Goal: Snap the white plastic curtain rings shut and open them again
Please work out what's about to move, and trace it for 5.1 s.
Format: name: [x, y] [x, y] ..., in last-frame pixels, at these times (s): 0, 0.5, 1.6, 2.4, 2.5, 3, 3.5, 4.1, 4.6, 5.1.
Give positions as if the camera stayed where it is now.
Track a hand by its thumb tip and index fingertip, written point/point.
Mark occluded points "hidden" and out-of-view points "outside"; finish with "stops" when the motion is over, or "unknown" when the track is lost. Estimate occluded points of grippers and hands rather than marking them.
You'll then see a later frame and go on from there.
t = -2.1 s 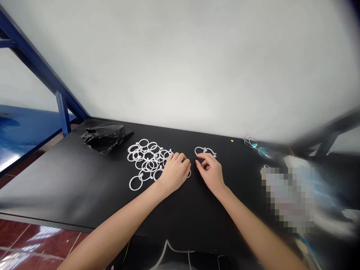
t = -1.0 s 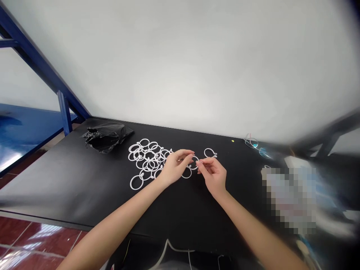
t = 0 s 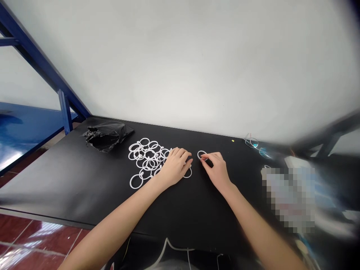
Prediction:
white plastic curtain ring: [202, 155] [191, 164] [196, 172] [184, 172] [184, 172] hidden hidden hidden hidden hidden
pile of white curtain rings: [149, 159] [149, 159] [149, 159] [149, 159] [159, 160] [160, 161] [196, 163] [201, 165] [203, 160] [203, 160]
pair of white curtain rings: hidden hidden hidden hidden [140, 179] [140, 179] [140, 179] [168, 185] [168, 180] [172, 180]
left hand: [191, 160]/[192, 158] [195, 156]/[198, 161] [196, 170]/[194, 180] [155, 147]/[156, 142] [143, 143]/[144, 137] [160, 150]/[163, 143] [196, 147]/[198, 147] [170, 180]/[167, 169] [164, 180]/[169, 173] [171, 174]/[167, 179]
right hand: [202, 158]/[200, 158] [199, 166]/[197, 160] [198, 170]/[200, 179] [194, 164]/[193, 160] [181, 172]/[185, 156] [159, 173]/[166, 150] [197, 167]/[199, 154] [203, 183]/[199, 172] [195, 176]/[186, 179] [193, 169]/[191, 170]

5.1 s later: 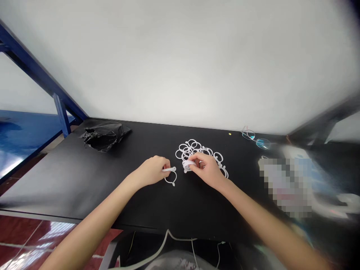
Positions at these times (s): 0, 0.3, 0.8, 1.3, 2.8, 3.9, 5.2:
pair of white curtain rings: [170, 175] [169, 176] [170, 176] [175, 166] hidden hidden hidden
bunch of white curtain rings: [188, 165] [193, 166] [201, 171] [200, 173] [192, 166] [183, 159] [192, 167]
left hand: [169, 170]/[165, 174] [171, 182]/[164, 184] [170, 175]/[166, 175] [174, 166]/[178, 159] [186, 156]/[191, 157] [176, 145]/[190, 147] [192, 172]/[202, 182]
right hand: [190, 164]/[188, 164] [193, 162]/[190, 161] [194, 160]/[192, 163] [194, 164]/[191, 166] [197, 165]/[194, 163] [198, 171]/[197, 171] [190, 169]/[185, 163]

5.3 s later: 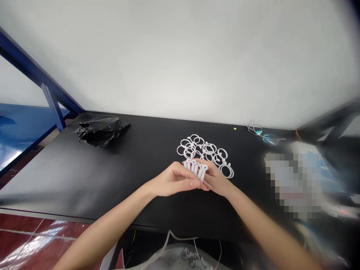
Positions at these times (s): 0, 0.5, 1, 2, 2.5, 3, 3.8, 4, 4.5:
bunch of white curtain rings: [196, 170] [202, 173] [196, 166] [187, 164] [183, 167] [183, 175] [183, 175] [183, 174] [185, 171]
left hand: [201, 185]/[210, 192] [208, 195]/[193, 196] [192, 171]/[199, 151] [182, 165]/[195, 152] [184, 165]/[197, 152] [192, 174]/[201, 159] [192, 181]/[199, 162] [189, 176]/[198, 162] [184, 172]/[186, 173]
right hand: [190, 169]/[186, 171] [196, 174]/[189, 172] [196, 167]/[189, 164] [192, 167]/[186, 157] [198, 160]/[199, 161] [192, 168]/[195, 181] [179, 170]/[180, 187] [175, 184]/[176, 186] [179, 170]/[179, 185]

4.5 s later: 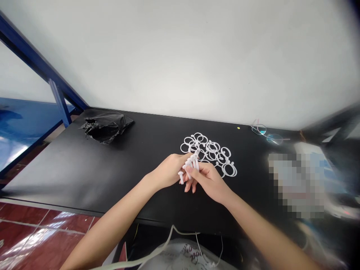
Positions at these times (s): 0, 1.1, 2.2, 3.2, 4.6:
bunch of white curtain rings: [190, 168] [189, 170] [189, 169] [142, 140] [138, 142]
left hand: [188, 169]/[190, 170] [190, 169]/[191, 168] [192, 170]/[196, 170] [138, 140]/[137, 134] [187, 148]/[191, 144]
right hand: [185, 166]/[183, 181] [190, 168]/[188, 188] [183, 182]/[187, 191] [208, 161]/[201, 160] [196, 150]/[195, 148]

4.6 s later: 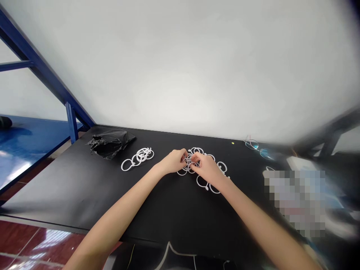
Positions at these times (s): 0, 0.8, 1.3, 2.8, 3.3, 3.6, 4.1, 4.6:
bunch of white curtain rings: [188, 160] [183, 167] [182, 163] [184, 166] [177, 158] [174, 155] [179, 158] [178, 160]
left hand: [184, 163]/[188, 159] [185, 161]/[184, 157] [186, 167]/[185, 155] [182, 154]/[193, 159] [173, 147]/[182, 147] [171, 144]/[179, 144] [173, 146]/[184, 149] [180, 151]/[185, 153]
right hand: [192, 165]/[192, 163] [190, 169]/[190, 169] [190, 161]/[191, 159] [197, 161]/[202, 161] [193, 160]/[193, 156] [182, 174]/[181, 178] [191, 156]/[192, 160] [195, 177]/[198, 183]

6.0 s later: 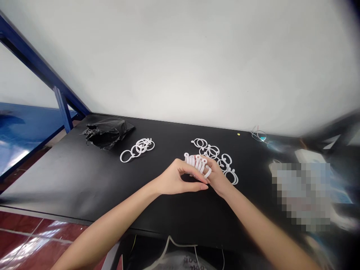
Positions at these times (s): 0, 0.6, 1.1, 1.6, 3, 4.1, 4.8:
bunch of white curtain rings: [197, 165] [202, 170] [203, 171] [204, 168] [194, 166] [188, 164] [191, 176]
left hand: [208, 188]/[210, 186] [206, 186]/[189, 190] [197, 186]/[186, 188] [198, 175]/[199, 171] [190, 161]/[196, 154] [196, 163]/[202, 152] [200, 183]/[206, 169]
right hand: [193, 165]/[190, 165] [195, 169]/[187, 164] [198, 169]/[194, 164] [199, 166]/[200, 164] [194, 172]/[196, 146] [191, 180]/[190, 169] [190, 167]/[188, 187]

